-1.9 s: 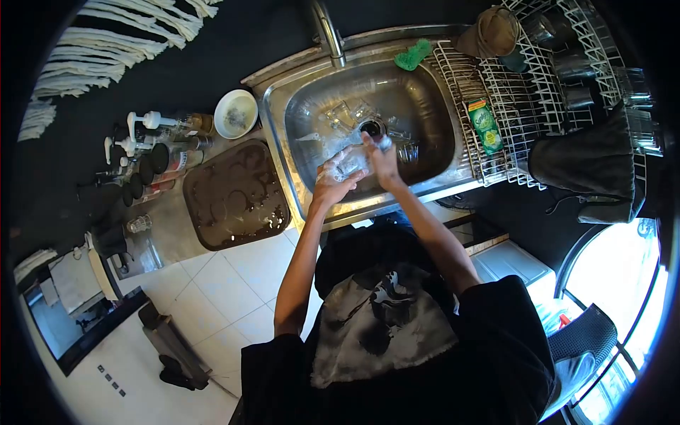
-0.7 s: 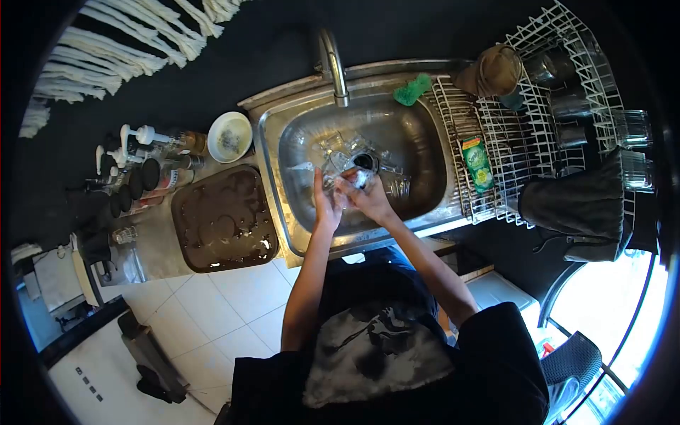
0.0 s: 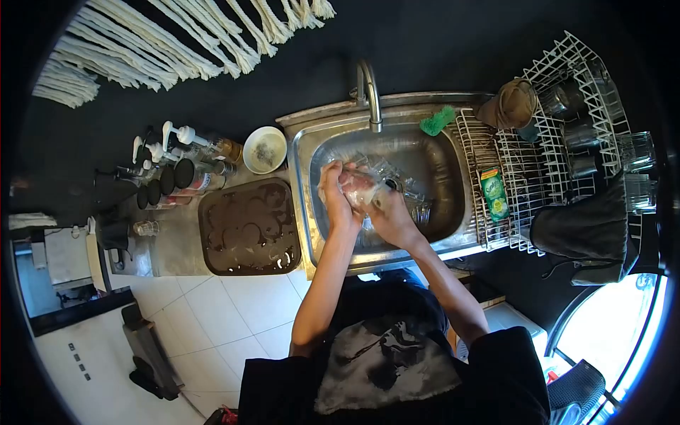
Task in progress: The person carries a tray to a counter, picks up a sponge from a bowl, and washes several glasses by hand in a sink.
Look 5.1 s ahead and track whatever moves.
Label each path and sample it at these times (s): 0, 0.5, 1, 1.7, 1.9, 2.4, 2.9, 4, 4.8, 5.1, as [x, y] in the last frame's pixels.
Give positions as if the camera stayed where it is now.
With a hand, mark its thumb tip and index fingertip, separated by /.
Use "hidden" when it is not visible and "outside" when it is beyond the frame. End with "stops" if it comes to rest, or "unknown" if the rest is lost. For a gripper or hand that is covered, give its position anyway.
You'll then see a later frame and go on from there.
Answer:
pink soapy sponge: [356, 184] [371, 192] [379, 189] [380, 198] [368, 194] [372, 205] [366, 206] [374, 208] [391, 231] [407, 212]
clear drinking glass: [358, 187] [366, 190] [373, 187] [370, 197] [356, 194] [358, 210] [358, 207] [363, 201] [389, 230] [394, 214]
left hand: [335, 164]/[341, 164] [367, 169]/[375, 163] [349, 204]/[347, 169] [364, 216]/[361, 181] [362, 209]/[346, 178] [371, 235]/[362, 191] [380, 231]/[363, 187] [351, 195]/[358, 182] [389, 262]/[386, 205] [397, 249]/[384, 184]
right hand: [365, 202]/[360, 198] [370, 214]/[363, 195] [373, 208]/[374, 186] [366, 220]/[363, 195] [372, 203]/[368, 186] [371, 210]/[361, 189] [375, 212]/[362, 187] [372, 223]/[368, 193] [448, 212]/[401, 206] [399, 235]/[395, 197]

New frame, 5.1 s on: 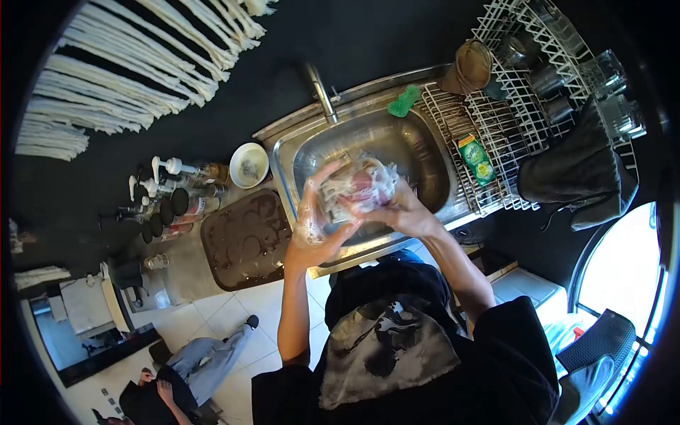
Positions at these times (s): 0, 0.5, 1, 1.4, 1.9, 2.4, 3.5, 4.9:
pink soapy sponge: [363, 186] [377, 191] [385, 185] [397, 168] [382, 175] [377, 182] [396, 187] [382, 210]
clear drinking glass: [351, 190] [363, 193] [368, 183] [372, 183] [363, 191] [364, 203] [332, 204] [330, 197]
left hand: [362, 223]/[335, 165] [377, 204]/[366, 174] [374, 191]/[363, 166] [385, 203]/[372, 166] [373, 205]/[362, 174] [372, 216]/[367, 184] [339, 214]/[324, 193] [351, 197]/[338, 186]
right hand: [359, 209]/[351, 175] [377, 181]/[366, 171] [384, 180]/[371, 175] [381, 168]/[377, 167] [367, 171]/[365, 176] [370, 174]/[366, 186] [397, 167]/[397, 181] [370, 206]/[379, 198]

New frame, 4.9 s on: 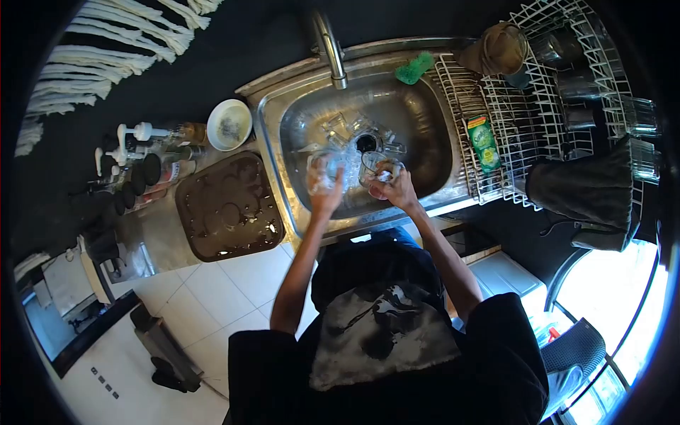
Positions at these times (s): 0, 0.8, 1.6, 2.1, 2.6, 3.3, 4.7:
pink soapy sponge: [380, 187] [345, 163] [350, 169] [325, 171] [331, 173] [331, 186] [351, 185]
clear ribbed drinking glass: [379, 170] [341, 151] [335, 163] [324, 165] [328, 185] [319, 192] [326, 190]
left hand: [346, 169]/[332, 154] [314, 140]/[330, 131] [325, 148]/[329, 139] [284, 135]/[299, 126] [295, 163]/[288, 157] [280, 182]/[290, 139] [354, 220]/[338, 157]
right hand: [368, 182]/[378, 172] [350, 185]/[353, 155] [367, 180]/[371, 120] [341, 204]/[342, 176] [342, 177]/[329, 164] [342, 186]/[332, 183] [366, 192]/[354, 184]

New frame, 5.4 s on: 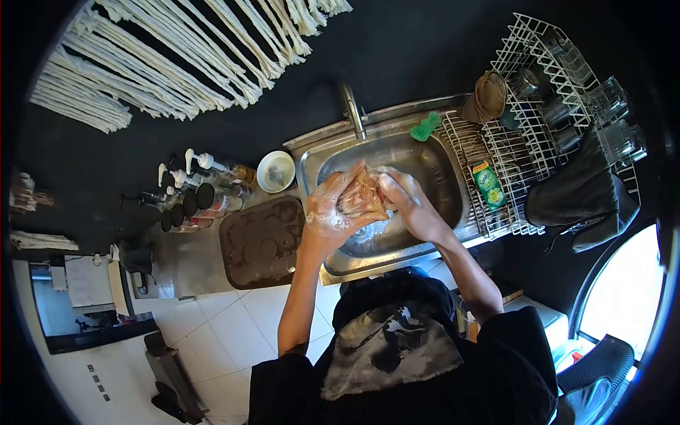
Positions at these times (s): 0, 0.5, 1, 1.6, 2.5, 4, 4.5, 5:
pink soapy sponge: [368, 191] [380, 180] [384, 183] [372, 164] [377, 175] [391, 190] [357, 182] [369, 223]
clear ribbed drinking glass: [357, 194] [366, 193] [365, 183] [360, 187] [353, 188] [323, 178] [342, 188] [336, 186]
left hand: [382, 218]/[361, 164] [383, 211]/[366, 167] [339, 173]/[355, 164] [327, 184]/[353, 163] [336, 175]/[335, 165] [299, 178]/[316, 160] [323, 183]/[333, 176] [306, 181]/[326, 170]
right hand: [377, 182]/[369, 182] [365, 190]/[378, 189] [368, 194]/[371, 167] [363, 192]/[356, 161] [360, 189]/[368, 166] [383, 191]/[374, 177] [344, 193]/[344, 181] [357, 240]/[345, 223]

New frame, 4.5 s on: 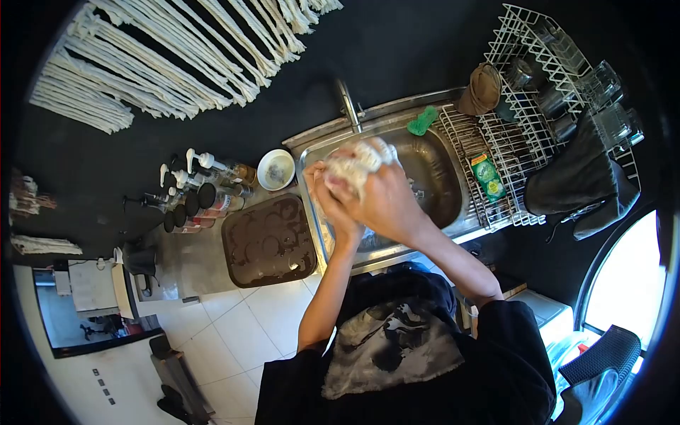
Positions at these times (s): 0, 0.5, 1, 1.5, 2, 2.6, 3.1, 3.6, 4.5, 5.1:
pink soapy sponge: [351, 170] [365, 211] [385, 167] [368, 175] [367, 174] [367, 187] [381, 200] [402, 224] [389, 192] [385, 204]
clear ribbed drinking glass: [338, 178] [332, 177] [347, 187] [358, 194] [363, 192] [352, 197] [363, 194] [387, 220] [382, 215] [382, 215]
clear faceted drinking glass: [413, 192] [413, 192] [413, 192] [413, 192] [413, 192] [413, 192] [413, 192] [413, 192] [410, 192] [372, 196]
left hand: [318, 174]/[329, 167] [303, 173]/[323, 162] [311, 174]/[330, 159] [338, 181]/[354, 168] [335, 181]/[345, 150] [326, 188]/[336, 181] [349, 183]/[357, 179] [382, 222]/[376, 219] [375, 231]/[375, 228] [373, 194]/[352, 187]
right hand: [339, 181]/[338, 170] [353, 229]/[341, 211] [376, 165]/[369, 159] [379, 168]/[354, 173] [356, 194]/[355, 177] [349, 190]/[357, 182] [366, 203]/[367, 193] [390, 217]/[391, 215] [382, 182]/[389, 185] [380, 185]/[377, 186]

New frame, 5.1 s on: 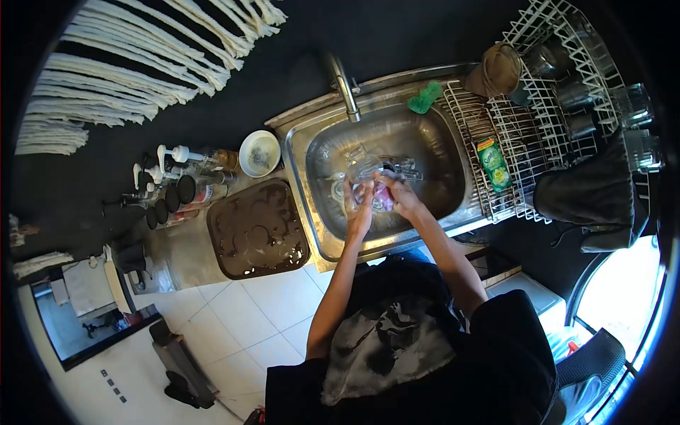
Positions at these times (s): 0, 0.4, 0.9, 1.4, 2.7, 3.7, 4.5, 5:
pink soapy sponge: [384, 195] [401, 170] [353, 195] [351, 190] [342, 203] [349, 198] [348, 224] [372, 204]
clear faceted drinking glass: [369, 187] [353, 175] [342, 187] [346, 187] [322, 204] [340, 207] [325, 203] [334, 214]
left hand: [370, 186]/[346, 175] [343, 171]/[359, 161] [314, 166]/[334, 156] [317, 163]/[324, 157] [305, 188]/[304, 165] [301, 196]/[329, 170] [285, 197]/[306, 170] [326, 200]/[324, 199]
right hand: [378, 174]/[374, 174] [396, 161]/[399, 156] [368, 214]/[359, 184] [372, 204]/[372, 181] [359, 217]/[361, 197] [351, 220]/[335, 192] [339, 245]/[342, 211] [372, 218]/[372, 185]

